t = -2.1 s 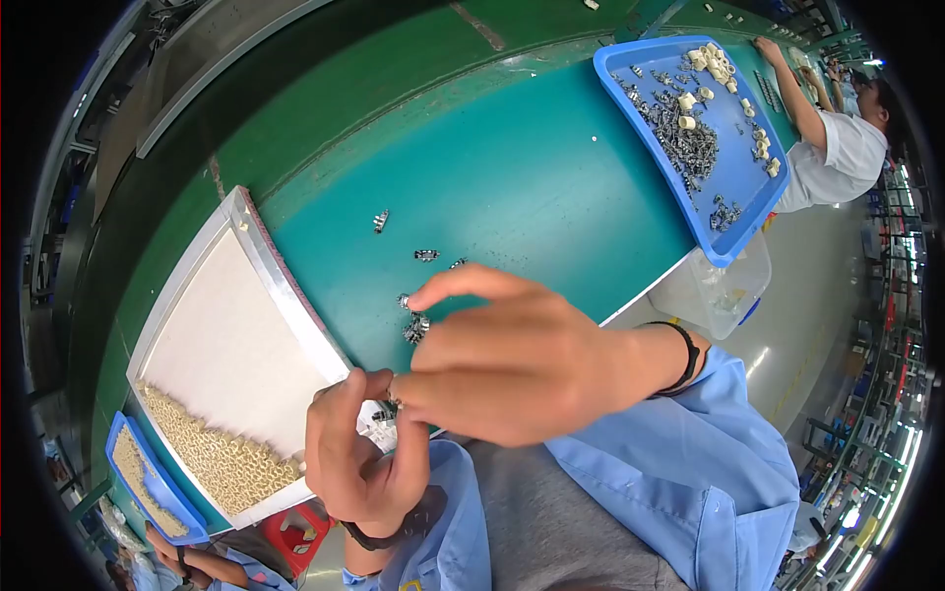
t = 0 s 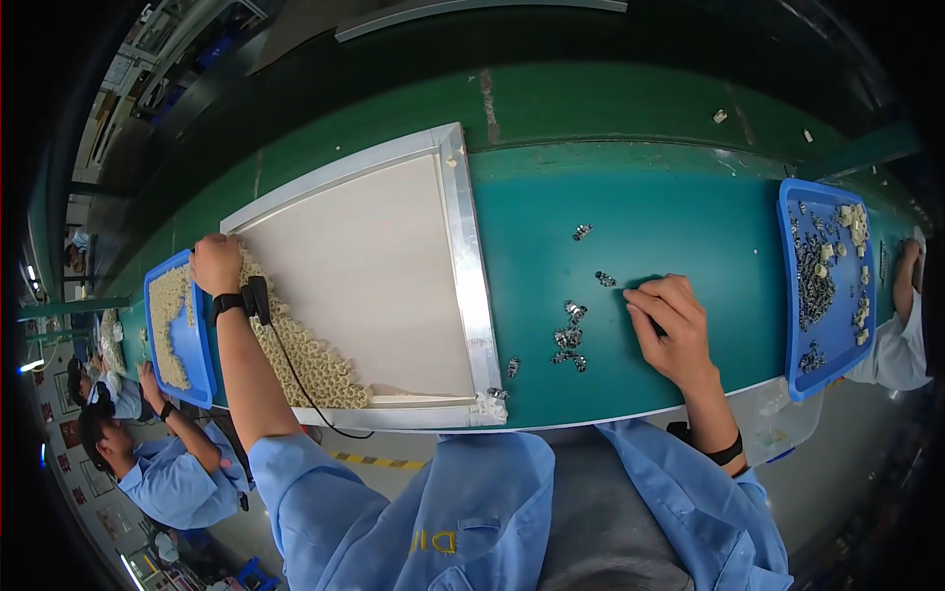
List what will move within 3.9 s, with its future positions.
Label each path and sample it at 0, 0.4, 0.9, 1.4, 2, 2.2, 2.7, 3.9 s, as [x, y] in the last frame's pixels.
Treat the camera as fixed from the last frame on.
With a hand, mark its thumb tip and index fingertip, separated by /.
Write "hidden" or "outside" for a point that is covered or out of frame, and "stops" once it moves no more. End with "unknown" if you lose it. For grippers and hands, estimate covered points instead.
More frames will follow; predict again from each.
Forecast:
cream plastic socket: hidden [265, 213] [544, 384] [565, 396] [562, 400] [571, 393] [657, 126] [755, 129]
small metal contact clip: [628, 291] [633, 302] [598, 410] [603, 422] [593, 427] hidden hidden hidden
left hand: [233, 236]/[223, 239] [262, 217]/[254, 204] [551, 383]/[534, 358] [577, 407]/[563, 380] [590, 420]/[567, 392] [582, 395]/[569, 377] [653, 137]/[643, 125] [260, 303]/[256, 294]
right hand: [633, 306]/[634, 297] [635, 317]/[641, 306] [595, 423]/[621, 417] [596, 437]/[622, 432] [598, 450]/[607, 445] [586, 422]/[600, 408] [591, 340]/[595, 303] [573, 325]/[569, 308]

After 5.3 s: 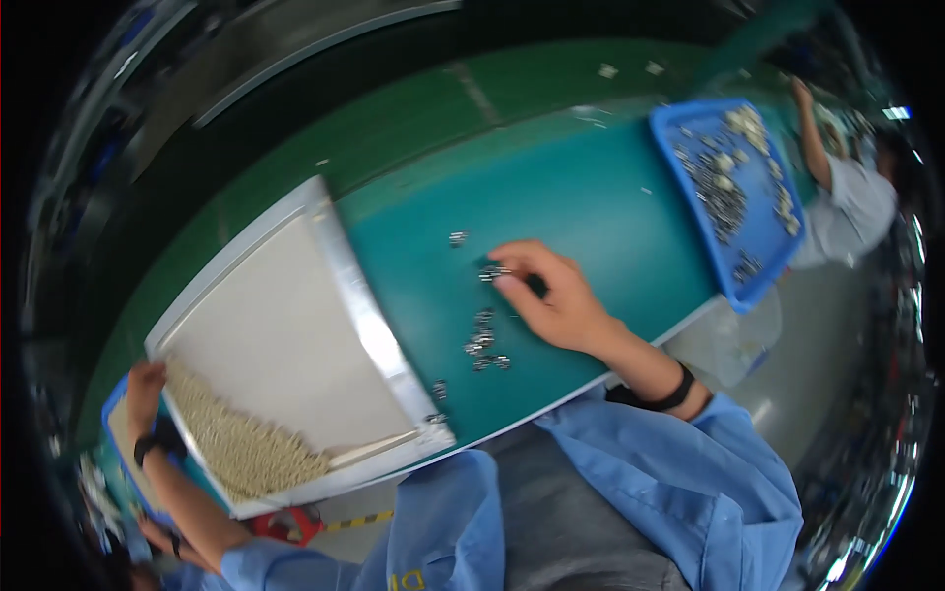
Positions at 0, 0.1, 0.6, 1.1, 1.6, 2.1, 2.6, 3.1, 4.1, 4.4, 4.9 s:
cream plastic socket: hidden hidden hidden hidden hidden hidden [437, 362] [459, 384] [464, 397] [462, 399] [453, 412]
small metal contact clip: [492, 272] [485, 273] [496, 277] [475, 311] [467, 328] [470, 319] [456, 376] [488, 380] [487, 399] [496, 401] [476, 418]
left hand: [158, 379]/[156, 368] [157, 376]/[157, 368] [161, 364]/[162, 360] [198, 364]/[199, 358] [372, 347]/[375, 341] [370, 362]/[385, 338] [424, 382]/[420, 355] [461, 387]/[439, 365] [485, 405]/[442, 381] [471, 411]/[449, 372] [412, 422]/[454, 370]
right hand: [504, 283]/[492, 262] [505, 280]/[494, 262] [511, 283]/[496, 274] [489, 313]/[477, 305] [481, 329]/[473, 319] [481, 320]/[473, 315] [462, 382]/[471, 364] [490, 390]/[511, 360] [474, 422]/[515, 382] [493, 425]/[513, 382] [480, 436]/[490, 399]

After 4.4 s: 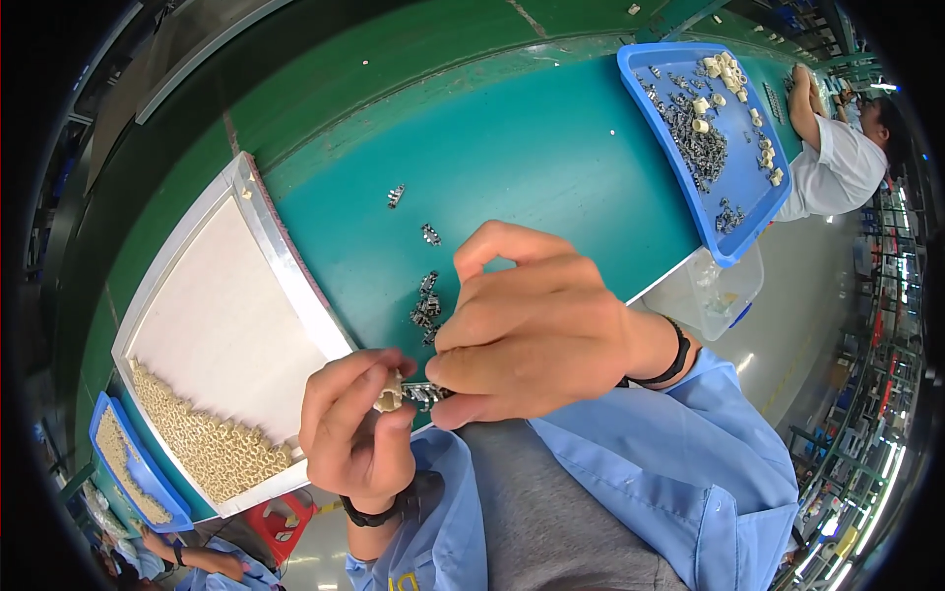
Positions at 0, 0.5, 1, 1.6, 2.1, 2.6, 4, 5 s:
cream plastic socket: [388, 393] [374, 412] [385, 409] [386, 419] [404, 158] [432, 34] [549, 23] [549, 23]
small metal contact clip: [424, 394] [399, 419] [399, 418] [408, 429] hidden hidden hidden hidden
left hand: [405, 403]/[372, 361] [333, 427]/[380, 358] [359, 431]/[391, 349] [374, 448]/[394, 360] [378, 342]/[392, 275] [419, 45]/[415, 37] [116, 377]/[113, 370] [191, 383]/[199, 367]
right hand: [426, 422]/[440, 371] [410, 439]/[412, 396] [408, 438]/[418, 397] [419, 431]/[436, 405] [424, 354]/[441, 322] [450, 304]/[430, 257] [635, 201]/[628, 172] [642, 159]/[644, 144]

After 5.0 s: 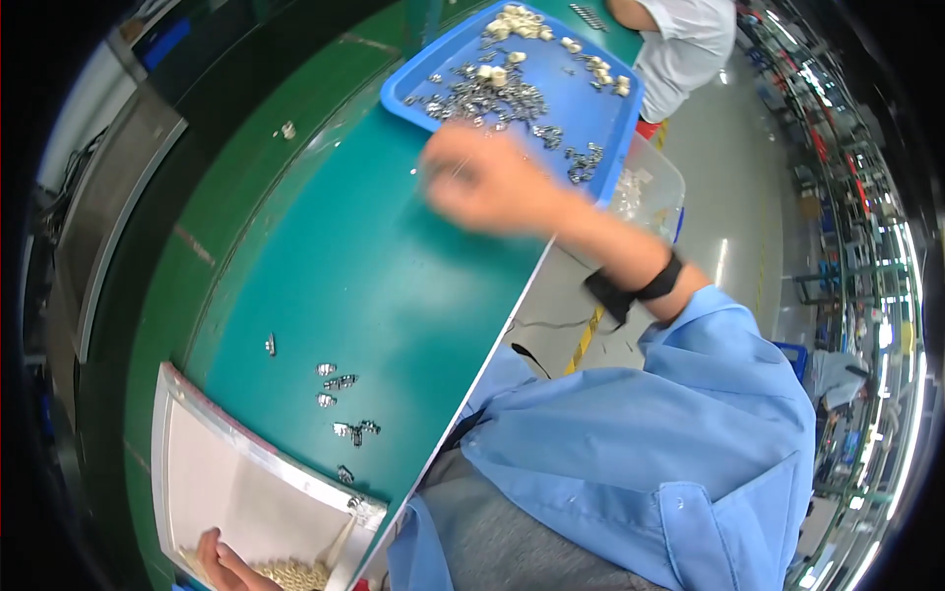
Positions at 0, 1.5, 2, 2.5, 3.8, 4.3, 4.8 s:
cream plastic socket: [288, 130] [288, 130] [328, 86] outside outside hidden hidden
handful of metal clips: [447, 173] [342, 372] stops
handful of metal clips: hidden hidden hidden [507, 110] [525, 96] [356, 260] [361, 281]
left hand: [213, 543]/[215, 529] [259, 543]/[257, 533] [259, 545]/[255, 531] [250, 512]/[246, 498] [281, 558]/[279, 546] [296, 590]/[291, 582] [190, 556]/[185, 557]
right hand: [447, 181]/[442, 166] [477, 100]/[487, 60] [329, 95]/[330, 80] [477, 4]/[479, 3] [513, 85]/[521, 83] [333, 284]/[339, 268] [332, 287]/[319, 287]

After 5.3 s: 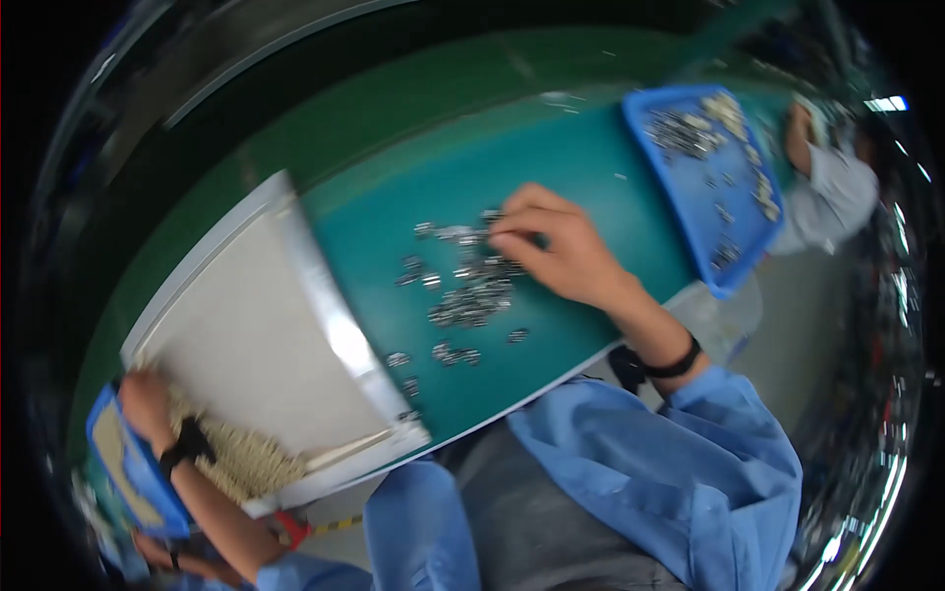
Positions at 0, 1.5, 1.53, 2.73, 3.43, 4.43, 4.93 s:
cream plastic socket: hidden [450, 341] [446, 340] [442, 384] [434, 350] [390, 111] [390, 111]
small metal contact clip: hidden [470, 320] [472, 320] [451, 376] [431, 351] hidden hidden
left hand: [147, 368]/[144, 375] [455, 347]/[441, 322] [452, 347]/[439, 322] [459, 382]/[420, 367] [439, 355]/[414, 336] [347, 136]/[333, 124] [145, 367]/[137, 370]
right hand: [509, 241]/[500, 232] [481, 319]/[471, 312] [486, 319]/[471, 308] [468, 389]/[472, 357] [474, 356]/[455, 320] [532, 267]/[543, 261] [540, 253]/[540, 244]

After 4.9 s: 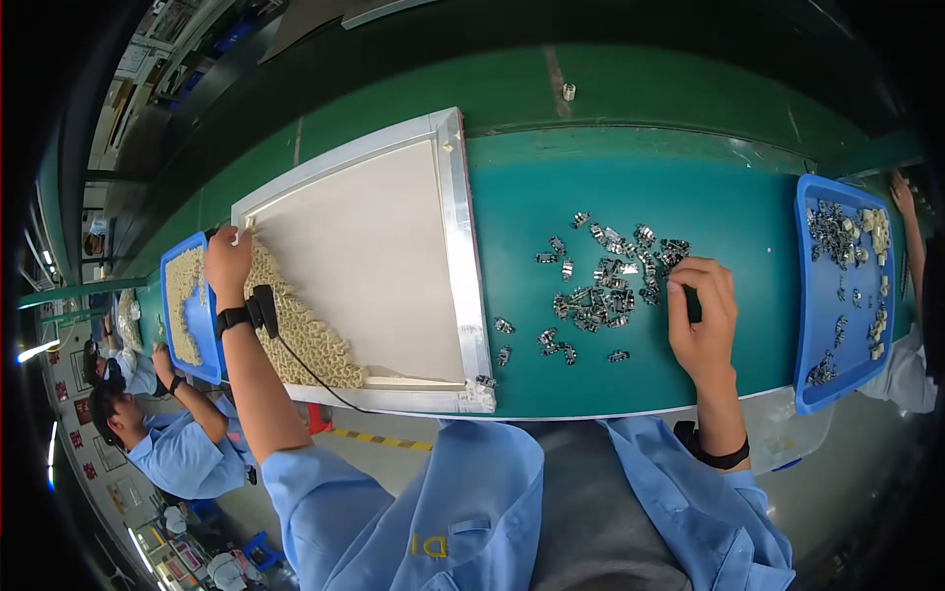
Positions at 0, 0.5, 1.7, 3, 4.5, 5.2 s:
cream plastic socket: hidden hidden [541, 343] [526, 358] [538, 384] [545, 371]
small metal contact clip: hidden hidden [578, 351] [558, 370] [556, 389] hidden
left hand: [244, 232]/[235, 231] [235, 223]/[230, 226] [548, 348]/[539, 326] [538, 364]/[518, 344] [533, 399]/[547, 353] [545, 388]/[556, 350]
right hand: [668, 285]/[671, 278] [658, 295]/[669, 290] [596, 364]/[593, 343] [563, 388]/[580, 374] [585, 407]/[579, 401] [578, 406]/[568, 383]

